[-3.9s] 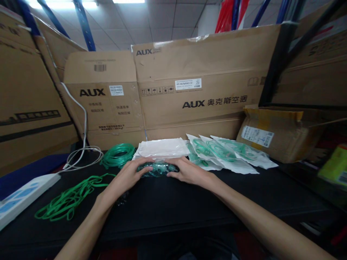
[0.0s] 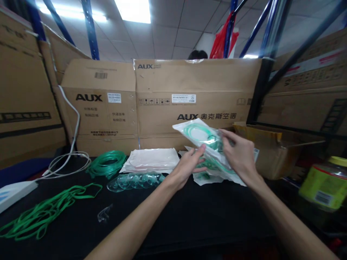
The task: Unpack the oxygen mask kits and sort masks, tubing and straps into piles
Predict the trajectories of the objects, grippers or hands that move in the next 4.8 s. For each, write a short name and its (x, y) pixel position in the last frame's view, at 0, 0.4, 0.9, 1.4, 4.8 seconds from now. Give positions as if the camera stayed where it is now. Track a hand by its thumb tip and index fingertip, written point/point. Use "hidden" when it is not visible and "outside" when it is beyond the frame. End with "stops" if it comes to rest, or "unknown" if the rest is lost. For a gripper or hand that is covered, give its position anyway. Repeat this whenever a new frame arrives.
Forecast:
white and clear kit pouch: (202, 139) (163, 139) (167, 139) (173, 144) (155, 159)
clear green oxygen mask with nose clip: (215, 144) (172, 144) (176, 149) (183, 158) (225, 199)
coiled green tubing: (197, 133) (157, 132) (165, 134) (173, 140) (204, 177)
left hand: (204, 146)/(205, 147) (164, 140)/(164, 139) (160, 139)/(167, 143) (174, 147)/(176, 155) (160, 156)/(152, 147)
right hand: (221, 137)/(216, 131) (200, 142)/(197, 142) (188, 149)/(183, 150) (187, 150)/(185, 150) (221, 179)/(216, 180)

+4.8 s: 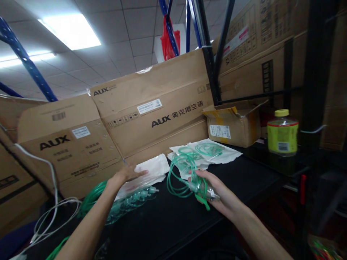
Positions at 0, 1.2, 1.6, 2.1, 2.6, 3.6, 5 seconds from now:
clear green oxygen mask with nose clip: (202, 188) (179, 211) (182, 215) (176, 216) (173, 219) (184, 218) outside
coiled green tubing: (181, 176) (156, 253) (150, 237) (148, 232) (145, 231) (147, 233) (159, 242)
green elastic strap: (203, 199) (173, 202) (178, 210) (174, 212) (192, 256) (181, 210) outside
left hand: (147, 169)/(138, 164) (158, 205)/(161, 204) (181, 249)/(170, 226) (173, 245)/(173, 240) (168, 240)/(169, 227) (163, 240)/(174, 243) outside/(181, 256)
right hand: (194, 171)/(193, 173) (170, 218)/(166, 194) (186, 232)/(169, 210) (181, 238)/(172, 234) (175, 236)/(170, 230) (181, 241)/(172, 233) (176, 252)/outside

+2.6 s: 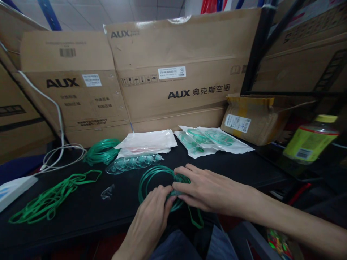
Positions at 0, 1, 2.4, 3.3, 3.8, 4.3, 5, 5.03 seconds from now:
clear green oxygen mask with nose clip: (181, 184) (192, 186) (203, 246) (194, 220) (135, 204) (83, 191) (169, 184) (171, 183)
coiled green tubing: (159, 186) (161, 188) (168, 198) (170, 201) (113, 183) (33, 191) (37, 198) (37, 198)
green elastic strap: (195, 215) (190, 179) (212, 248) (194, 212) (134, 217) (71, 222) (156, 209) (155, 208)
left hand: (173, 199)/(174, 189) (167, 198)/(176, 202) (171, 230)/(182, 213) (149, 192)/(152, 184) (80, 184)/(86, 172) (8, 186)/(11, 188) (164, 190)/(163, 182) (172, 189)/(169, 180)
right hand: (181, 198)/(176, 192) (188, 202)/(178, 195) (182, 209)/(175, 225) (186, 215)/(182, 225) (120, 177)/(129, 193) (70, 177)/(55, 194) (160, 161)/(158, 167) (164, 160)/(162, 165)

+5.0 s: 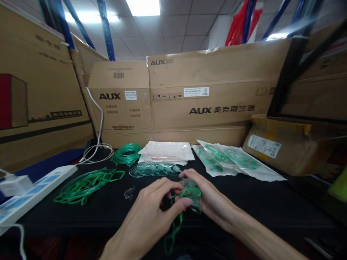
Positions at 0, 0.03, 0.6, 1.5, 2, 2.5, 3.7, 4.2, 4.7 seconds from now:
clear green oxygen mask with nose clip: (191, 195) (193, 194) (186, 185) (187, 198) (187, 197) (187, 192) (193, 185) (195, 182) (196, 189)
green elastic strap: (178, 217) (177, 215) (178, 206) (187, 188) (187, 186) (186, 187) (178, 216) (179, 206) (180, 197)
left hand: (187, 200)/(185, 192) (194, 200)/(191, 191) (186, 178)/(184, 195) (187, 186)/(184, 200) (186, 187)/(185, 197) (186, 188)/(181, 202) (191, 189)/(189, 185) (187, 187)/(188, 195) (180, 195)/(183, 200)
right hand: (184, 171)/(180, 176) (187, 171)/(184, 175) (186, 166)/(181, 171) (189, 196)/(183, 184) (190, 191)/(180, 186) (191, 189)/(184, 183) (199, 182)/(193, 176) (196, 186)/(196, 172) (191, 197)/(192, 179)

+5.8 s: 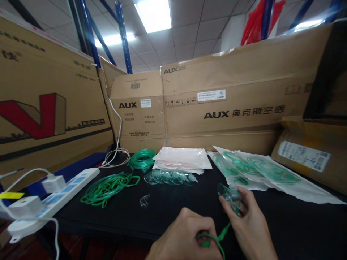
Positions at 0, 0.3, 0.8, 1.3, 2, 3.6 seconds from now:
clear green oxygen mask with nose clip: (230, 198) (227, 201) (226, 201) stops
coiled green tubing: (106, 188) (106, 188) (106, 188) (106, 188) (112, 186) (113, 144)
green elastic strap: (213, 238) (161, 193) (126, 188) (124, 192) (127, 193) (127, 193)
left hand: (208, 248)/(208, 251) (154, 169)/(153, 180) (124, 167)/(121, 173) (131, 180)/(125, 176) (119, 193)/(117, 190) (117, 133)/(106, 133)
right hand: (220, 196)/(230, 190) (217, 198)/(225, 191) (217, 200)/(223, 192) stops

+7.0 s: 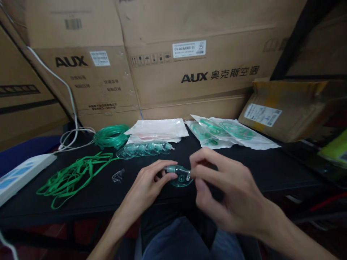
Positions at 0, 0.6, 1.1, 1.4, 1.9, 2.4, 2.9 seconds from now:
clear green oxygen mask with nose clip: (180, 176) (179, 179) (170, 160) (178, 169) (179, 173) (183, 174) (182, 175)
left hand: (175, 174)/(179, 165) (171, 169)/(177, 168) (165, 162)/(170, 158) (171, 170)/(176, 167) (172, 171)/(171, 169) (174, 175)/(177, 174) (175, 176)/(177, 175)

